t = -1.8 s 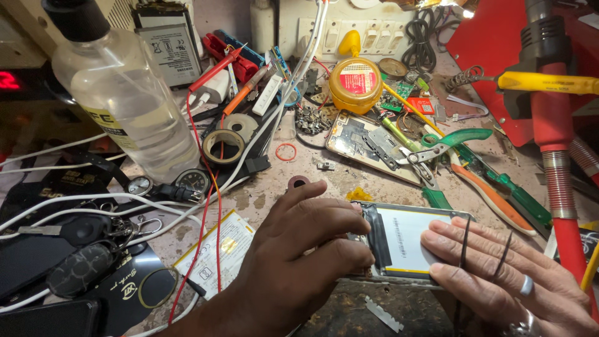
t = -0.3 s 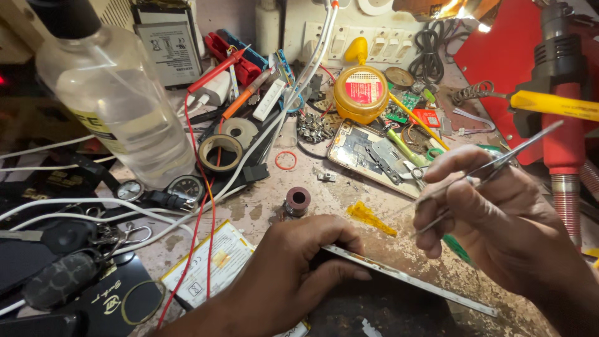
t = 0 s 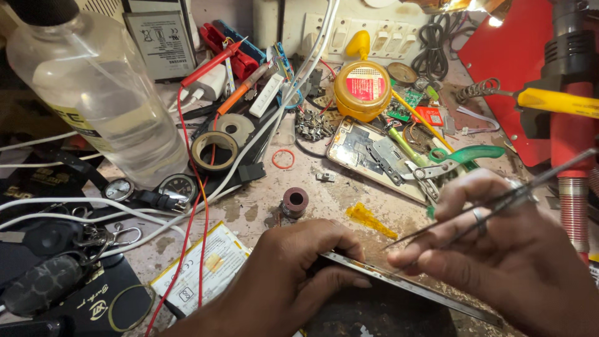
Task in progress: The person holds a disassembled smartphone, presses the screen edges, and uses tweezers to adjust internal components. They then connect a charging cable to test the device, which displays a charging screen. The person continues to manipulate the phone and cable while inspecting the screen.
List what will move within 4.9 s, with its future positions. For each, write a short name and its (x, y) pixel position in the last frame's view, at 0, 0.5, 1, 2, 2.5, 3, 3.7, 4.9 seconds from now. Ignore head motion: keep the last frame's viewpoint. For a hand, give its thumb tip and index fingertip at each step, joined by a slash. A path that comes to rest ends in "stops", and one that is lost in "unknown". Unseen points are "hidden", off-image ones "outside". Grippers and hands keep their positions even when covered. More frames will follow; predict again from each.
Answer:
disassembled black smartphone: (407, 286) (395, 272) (394, 268) stops
metal tweezers: (496, 204) (503, 238) (505, 216) stops
left hand: (358, 283)/(351, 257) (364, 277)/(354, 259) (365, 267)/(357, 245) (367, 267)/(360, 246) stops
right hand: (433, 256)/(445, 211) (437, 265)/(468, 226) (437, 255)/(451, 227) (437, 249)/(470, 205) (437, 249)/(470, 204) (438, 248)/(472, 206) (436, 252)/(449, 220) (437, 249)/(474, 207)

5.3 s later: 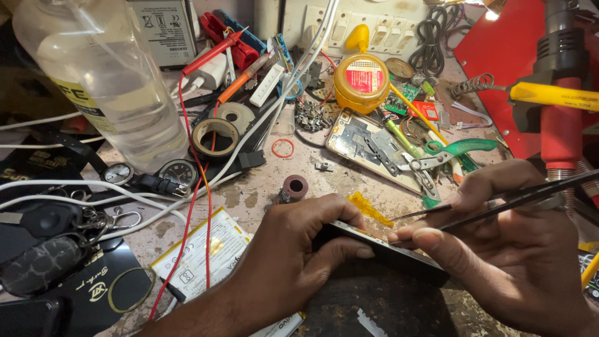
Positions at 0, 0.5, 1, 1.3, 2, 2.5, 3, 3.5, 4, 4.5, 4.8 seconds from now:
disassembled black smartphone: (388, 255) (388, 256) (389, 255) (388, 254) (391, 255) (390, 247) (389, 243) (395, 239) (397, 233) (394, 226) (397, 228)
metal tweezers: (496, 202) (496, 202) (498, 202) (496, 201) (496, 204) (500, 164) (493, 161) (482, 142) (471, 122) (465, 117) (468, 118)
left hand: (366, 253)/(359, 233) (366, 253)/(357, 233) (366, 253)/(358, 231) (366, 253)/(358, 232) (366, 252)/(358, 231) (366, 240)/(357, 223) (362, 235)/(353, 215) (364, 229)/(355, 207) (362, 221)/(356, 198) (360, 213)/(354, 189) (364, 213)/(360, 190)
right hand: (432, 239)/(464, 197) (431, 235)/(460, 192) (431, 236)/(463, 194) (432, 238)/(464, 195) (431, 239)/(445, 207) (420, 218)/(449, 177) (412, 212)/(441, 171) (413, 201)/(429, 156) (404, 188)/(417, 152) (399, 183)/(415, 147) (402, 184)/(419, 148)

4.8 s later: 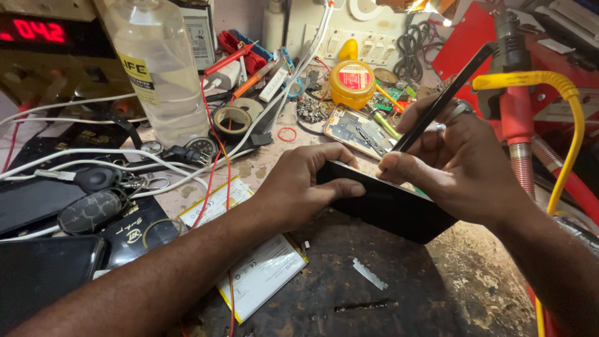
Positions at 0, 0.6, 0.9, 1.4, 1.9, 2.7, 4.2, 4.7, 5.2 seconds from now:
disassembled black smartphone: (388, 204) (388, 202) (389, 202) (389, 203) (387, 203) (384, 214) (355, 172) (371, 143) (342, 128)
metal tweezers: (440, 103) (442, 103) (442, 102) (442, 103) (442, 103) (426, 127) (433, 145) (428, 138) (422, 164)
left hand: (359, 194)/(355, 176) (358, 192)/(352, 174) (359, 192)/(353, 173) (359, 192)/(353, 173) (358, 193)/(353, 176) (340, 209)/(351, 191) (301, 170)/(334, 142) (324, 145)/(285, 81) (352, 151)/(354, 147)
right hand: (390, 163)/(403, 133) (392, 160)/(404, 133) (392, 160)/(404, 133) (392, 160)/(405, 131) (391, 161)/(404, 132) (434, 167)/(443, 146) (376, 214)/(371, 162) (390, 173)/(389, 153) (418, 108)/(446, 78)

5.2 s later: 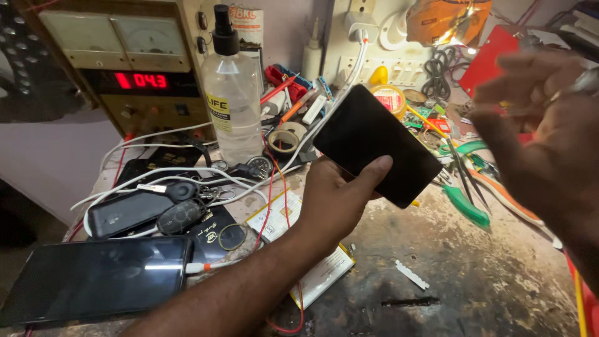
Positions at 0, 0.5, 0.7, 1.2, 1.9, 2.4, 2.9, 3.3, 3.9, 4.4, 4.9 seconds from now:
disassembled black smartphone: (376, 145) (388, 144) (390, 149) (397, 154) (403, 183) (396, 180) (381, 188) (388, 225) (384, 263) (336, 276) (341, 198)
white charging cable: (192, 169) (192, 169) (118, 191) (126, 188) (185, 161) (194, 102) (424, 179) (300, 160) (447, 199) (442, 214) (361, 183)
left hand: (387, 165)/(388, 161) (401, 205)/(396, 189) (407, 205)/(401, 188) (410, 205)/(402, 186) (408, 188)/(397, 171) (394, 182)/(384, 167) (385, 181)/(376, 174) (378, 193)/(375, 176) (389, 237)/(376, 240) (354, 254)/(353, 250) (338, 184)/(348, 192)
right hand: (448, 125)/(473, 98) (221, 183)/(220, 179) (160, 174)/(163, 175) (161, 177)/(149, 174) (48, 199)/(46, 196) (286, 91)/(263, 76) (470, 155)/(479, 141) (288, 174)/(284, 144) (445, 79)/(423, 101) (446, 90)/(425, 101) (357, 206)/(361, 190)

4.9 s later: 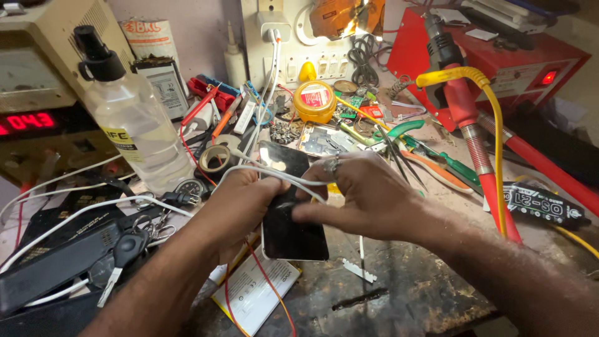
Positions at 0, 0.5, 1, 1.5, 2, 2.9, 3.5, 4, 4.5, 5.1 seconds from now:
disassembled black smartphone: (292, 201) (310, 210) (263, 136) (275, 157) (285, 160) (258, 142) (260, 144) (248, 136) (247, 132) (287, 145)
white charging cable: (304, 184) (389, 189) (340, 254) (369, 264) (407, 237) (356, 244) (358, 241) (366, 248) (364, 251) (357, 255)
left hand: (286, 188)/(297, 194) (299, 184)/(317, 176) (233, 130)/(252, 114) (252, 146)/(272, 136) (263, 151)/(277, 137) (253, 135)/(254, 131) (258, 139)/(253, 127) (270, 148)/(241, 130) (280, 154)/(249, 131) (301, 174)/(283, 143)
right hand: (304, 209)/(307, 191) (341, 109)/(334, 117) (314, 204)/(342, 208) (316, 223)/(320, 223) (335, 137)/(330, 117) (322, 189)/(320, 178) (319, 192)/(319, 184) (315, 190)/(319, 185) (308, 191)/(311, 187) (340, 153)/(329, 168)

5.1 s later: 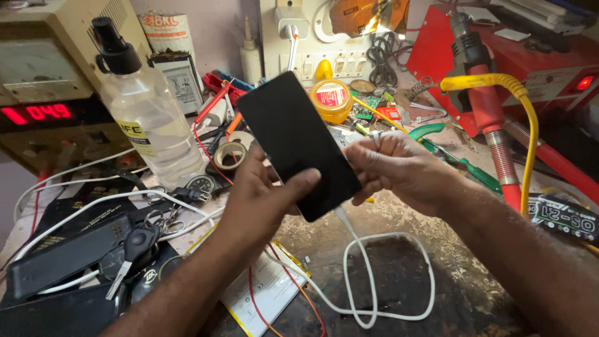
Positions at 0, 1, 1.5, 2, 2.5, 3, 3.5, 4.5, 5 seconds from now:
disassembled black smartphone: (299, 145) (316, 166) (325, 165) (333, 165) (358, 147) (366, 138) stops
white charging cable: (367, 262) (406, 255) stops
left hand: (312, 176)/(295, 142) (326, 197)/(318, 167) (332, 201)/(325, 161) (331, 201)/(327, 172) (298, 170)/(308, 161) (319, 269)/(313, 260) (304, 281)/(292, 272) (268, 190)/(273, 183) (284, 217)/(275, 198)
right hand: (354, 155)/(341, 170) outside (357, 152)/(354, 154) (356, 194)/(340, 181) (372, 164)/(360, 153) (382, 151)/(372, 140) stops

